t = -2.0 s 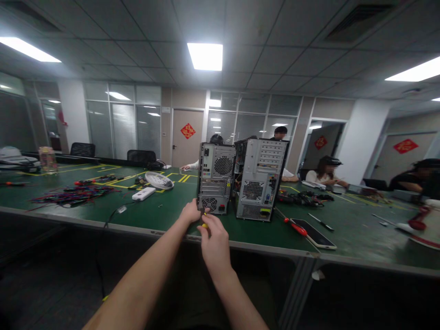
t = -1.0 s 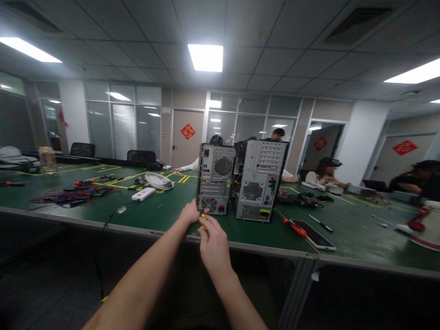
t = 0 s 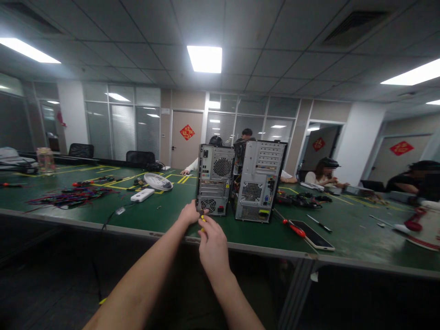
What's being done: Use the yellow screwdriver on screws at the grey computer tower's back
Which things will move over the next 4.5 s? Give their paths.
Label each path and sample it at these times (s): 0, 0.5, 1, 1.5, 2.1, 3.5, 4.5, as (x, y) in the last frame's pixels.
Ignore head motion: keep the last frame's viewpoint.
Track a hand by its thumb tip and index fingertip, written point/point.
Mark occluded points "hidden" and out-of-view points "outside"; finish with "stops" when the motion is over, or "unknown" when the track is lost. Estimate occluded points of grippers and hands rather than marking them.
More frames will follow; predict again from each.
right hand: (203, 231)/(195, 219) (202, 229)/(198, 218) (200, 228)/(198, 218) (200, 225)/(201, 219) (202, 219)/(201, 216) (206, 219)/(208, 217) (203, 214)/(205, 213)

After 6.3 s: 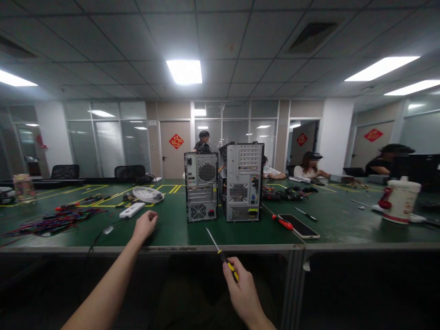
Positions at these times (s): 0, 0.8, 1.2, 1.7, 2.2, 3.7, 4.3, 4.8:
yellow and black screwdriver: (223, 257) (238, 225) (235, 230) stops
left hand: (157, 216)/(158, 216) (218, 215)/(216, 214) (218, 216)/(216, 216) (218, 217)/(217, 217) stops
right hand: (224, 263)/(220, 264) (243, 228)/(242, 232) (240, 233)/(239, 234) (241, 234)/(239, 232) (242, 235)/(239, 228) stops

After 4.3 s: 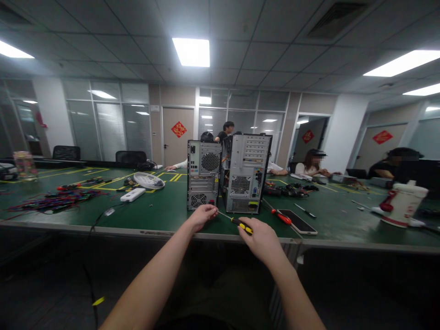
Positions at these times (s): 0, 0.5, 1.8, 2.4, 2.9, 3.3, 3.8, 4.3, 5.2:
yellow and black screwdriver: (236, 221) (234, 221) (233, 221) (230, 218) (225, 217) (236, 212) (257, 219) (250, 219) (243, 216)
left hand: (221, 210)/(218, 211) (220, 208)/(217, 210) (220, 209)/(217, 208) (218, 203)/(215, 203) (218, 199)/(216, 197) (214, 208)/(215, 206) (228, 217)/(227, 214) (228, 211)/(227, 210) (226, 206)/(225, 205)
right hand: (241, 227)/(238, 220) (239, 226)/(237, 220) (238, 226)/(236, 219) (232, 223)/(232, 219) (226, 223)/(226, 219) (240, 216)/(238, 215) (259, 219)/(258, 222) (256, 220)/(254, 222) (247, 221)/(244, 217)

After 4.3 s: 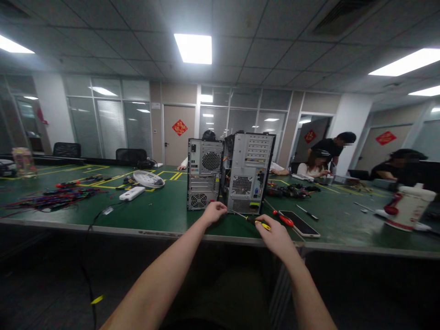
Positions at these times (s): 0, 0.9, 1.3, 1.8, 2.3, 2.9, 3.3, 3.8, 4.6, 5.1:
yellow and black screwdriver: (252, 220) (244, 217) (241, 216) (234, 213) (227, 213) stops
left hand: (228, 211)/(227, 211) (227, 206)/(226, 205) (227, 206)/(226, 206) (222, 200)/(220, 200) (220, 198)/(217, 197) stops
right hand: (257, 222)/(255, 223) (249, 223)/(245, 218) (247, 224)/(243, 217) (238, 221)/(235, 214) (229, 221)/(228, 213) (226, 220)/(226, 212) stops

